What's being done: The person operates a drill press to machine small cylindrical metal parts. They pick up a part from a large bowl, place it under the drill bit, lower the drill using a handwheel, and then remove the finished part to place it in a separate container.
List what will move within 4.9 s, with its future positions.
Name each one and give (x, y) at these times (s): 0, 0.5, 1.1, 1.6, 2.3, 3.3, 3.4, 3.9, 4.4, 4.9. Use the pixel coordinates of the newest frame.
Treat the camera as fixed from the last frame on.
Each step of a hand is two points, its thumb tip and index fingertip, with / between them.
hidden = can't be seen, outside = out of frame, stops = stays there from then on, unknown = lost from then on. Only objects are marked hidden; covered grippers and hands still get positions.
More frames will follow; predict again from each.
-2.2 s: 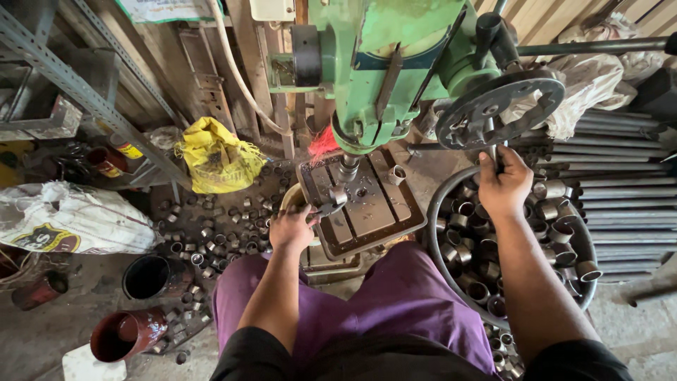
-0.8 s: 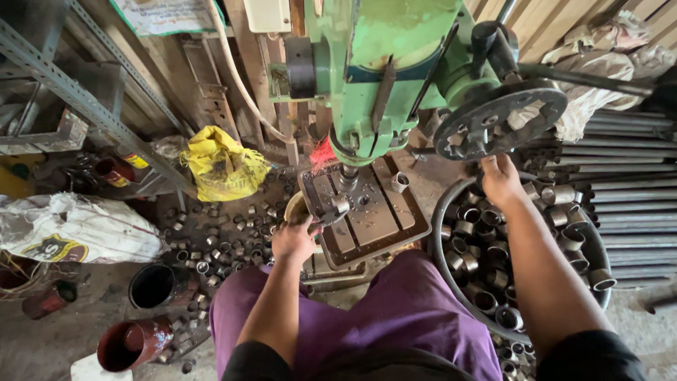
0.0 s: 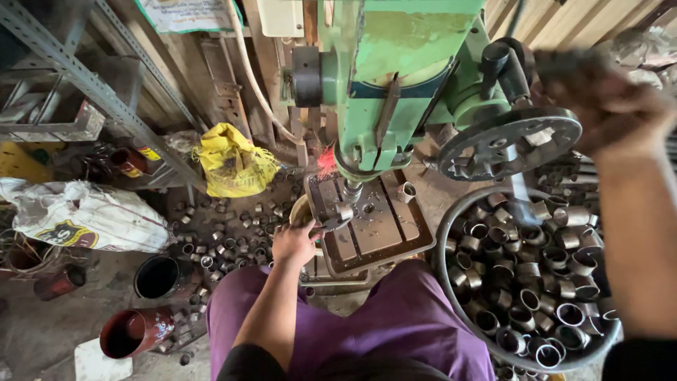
red-handled pliers: (327, 226) (327, 225) (328, 224) (331, 226) (312, 224) (285, 227) (282, 227) (371, 257) (367, 254) (336, 223)
three-spoke feed lever with black knobs: (513, 72) (517, 67) (519, 69) (519, 74) (534, 74) stops
short steel sleeve: (344, 212) (344, 212) (344, 211) (346, 212) (328, 210) hidden hidden hidden hidden hidden
short steel sleeve: hidden hidden hidden hidden (557, 255) (497, 239) (471, 235) (403, 250) (392, 246) (352, 210)
left hand: (321, 233)/(317, 224) (317, 233)/(317, 219) (319, 233)/(317, 220) (323, 237)/(317, 218) (299, 236)/(288, 224) (269, 257)/(265, 234) (288, 252)/(298, 234) (348, 264)/(340, 252) (338, 264)/(338, 254) (324, 236)/(318, 224)
right hand: (591, 101)/(564, 64) (515, 190)/(514, 189) (508, 184)/(509, 187) (591, 212)/(632, 192) (543, 247)/(558, 240) (518, 236)/(500, 235) (491, 230)/(477, 233) (420, 237)/(400, 249) (411, 230)/(395, 250) (490, 238)/(490, 224)

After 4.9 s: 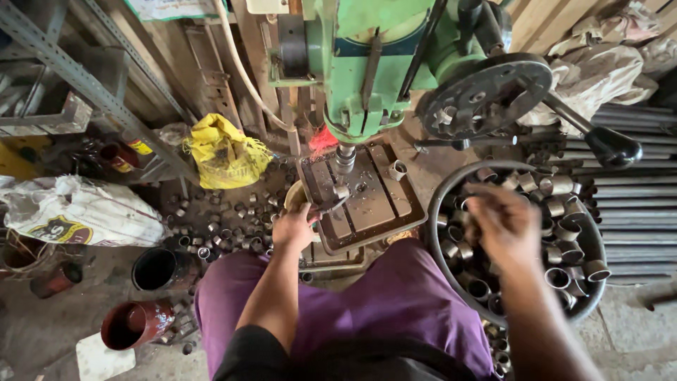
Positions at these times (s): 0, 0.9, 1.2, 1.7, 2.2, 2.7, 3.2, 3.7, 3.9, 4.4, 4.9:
three-spoke feed lever with black knobs: (490, 29) (485, 30) (493, 34) (489, 32) (490, 34) (488, 37) (489, 39) (490, 42) (497, 42) (495, 41) (492, 37)
right hand: (470, 203)/(470, 190) (529, 139)/(529, 140) (492, 147)/(492, 145) (485, 148)/(487, 141) (481, 145)/(483, 138) (477, 142)/(480, 136) (479, 141)/(478, 152) (479, 137)/(472, 154) (481, 119)/(468, 127) (501, 1)/outside (506, 156)/(499, 134)

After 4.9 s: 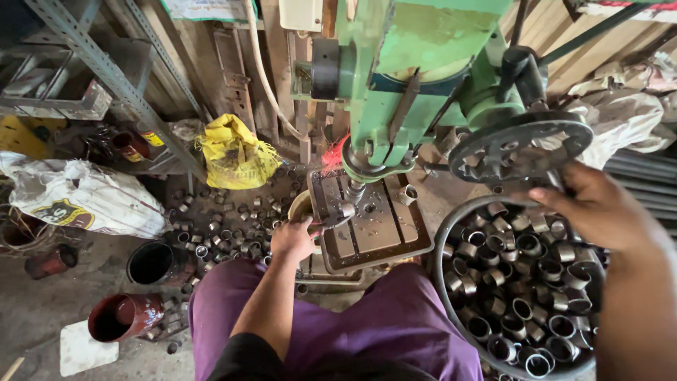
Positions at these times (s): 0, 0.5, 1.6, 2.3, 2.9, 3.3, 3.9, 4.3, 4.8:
red-handled pliers: (330, 222) (333, 219) (324, 225) (243, 242) (384, 252) (376, 251) (336, 228) (336, 217) (337, 219)
black drill press handwheel: (519, 146) (513, 138) (544, 144) (544, 144) (544, 144) (544, 144) (544, 144) (533, 140) (527, 143)
three-spoke feed lever with black knobs: (531, 77) (524, 68) (541, 61) (541, 61) (541, 61) (541, 61) (541, 61) (540, 66) (536, 73)
short steel sleeve: hidden hidden hidden hidden (439, 251) (404, 242) (350, 216) (350, 203) (351, 205)
left hand: (318, 235)/(312, 224) (322, 228)/(314, 220) (308, 241)/(305, 223) (242, 262)/(244, 252) (339, 267)/(352, 266) (356, 260)/(353, 250) (326, 238)/(315, 225) (326, 226)/(320, 214) (325, 228)/(322, 215)
right hand: (530, 194)/(523, 170) (523, 184)/(529, 156) (629, 269)/outside (513, 312)/(513, 307) (453, 253)/(446, 237) (413, 234)/(402, 236) (450, 227)/(453, 218) (632, 186)/(666, 149) (521, 194)/(522, 177)

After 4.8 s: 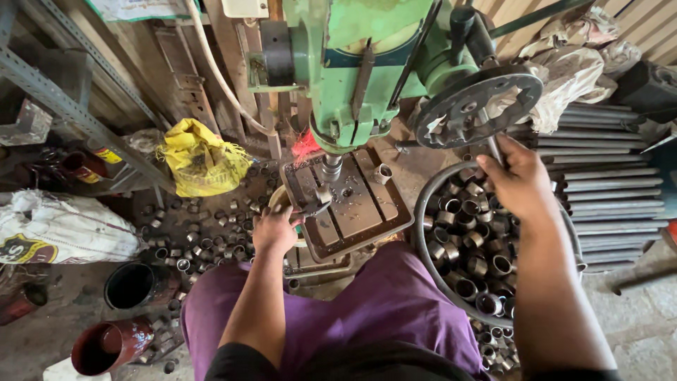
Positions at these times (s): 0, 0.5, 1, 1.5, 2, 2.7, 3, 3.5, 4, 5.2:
right hand: (481, 160)/(480, 143) (474, 157)/(475, 152) (472, 151)/(476, 141) (481, 156)/(486, 146) (468, 151)/(469, 144) (464, 152)/(464, 147) (465, 151)/(465, 146) (464, 152)/(463, 148) (465, 134)/(459, 140) (476, 151)/(478, 152)

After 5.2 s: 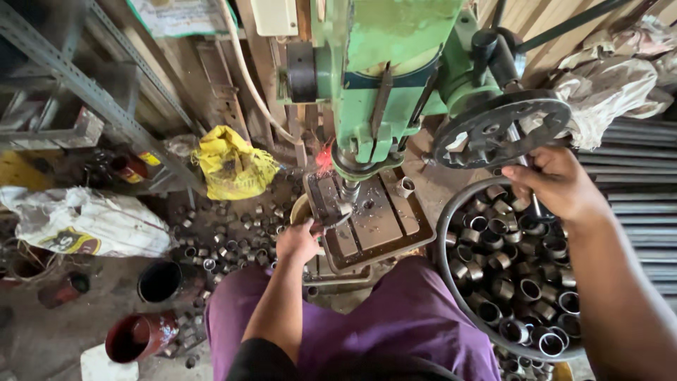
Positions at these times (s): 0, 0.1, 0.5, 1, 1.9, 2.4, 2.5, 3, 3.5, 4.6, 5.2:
red-handled pliers: (329, 223) (328, 222) (328, 223) (323, 222) (234, 258) (326, 236) (342, 244) (370, 251) (340, 227) (335, 222) (335, 220)
short steel sleeve: hidden hidden hidden hidden (539, 328) (543, 288) (509, 268) (396, 241) (356, 216) (350, 209) (349, 207)
left hand: (319, 235)/(313, 222) (319, 233)/(313, 225) (318, 233)/(314, 226) (318, 241)/(304, 225) (257, 258)/(219, 246) (308, 264)/(315, 257) (329, 258)/(332, 253) (356, 262)/(359, 247) (327, 237)/(317, 227) (326, 231)/(321, 220) (326, 230)/(319, 220)
right hand: (505, 172)/(507, 173) (507, 170)/(504, 165) (485, 167)/(487, 168) (595, 176)/outside (524, 327)/(547, 313) (539, 297)/(559, 292) (520, 264)/(527, 260) (405, 227)/(403, 236) (456, 217)/(458, 211) (512, 174)/(516, 160) (501, 171)/(501, 164)

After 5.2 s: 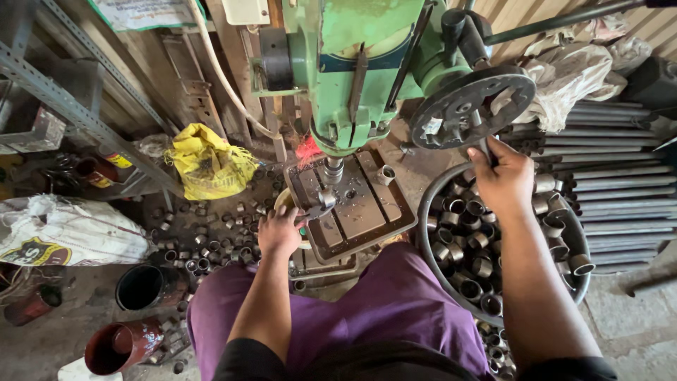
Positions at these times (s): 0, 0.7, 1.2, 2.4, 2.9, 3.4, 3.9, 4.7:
black drill press handwheel: (472, 109) (475, 108) (482, 108) (477, 109) (488, 112) (478, 114) (472, 110) (471, 103)
three-spoke feed lever with black knobs: (474, 40) (480, 46) (491, 49) (484, 47) (496, 50) (485, 50) (475, 43) (475, 37)
right hand: (470, 150)/(471, 144) (468, 151)/(472, 146) (465, 149)/(468, 140) (470, 142)/(463, 156) (504, 55)/(477, 49) (538, 62)/(526, 40) (475, 146)/(473, 142) (511, 147)/(531, 121)

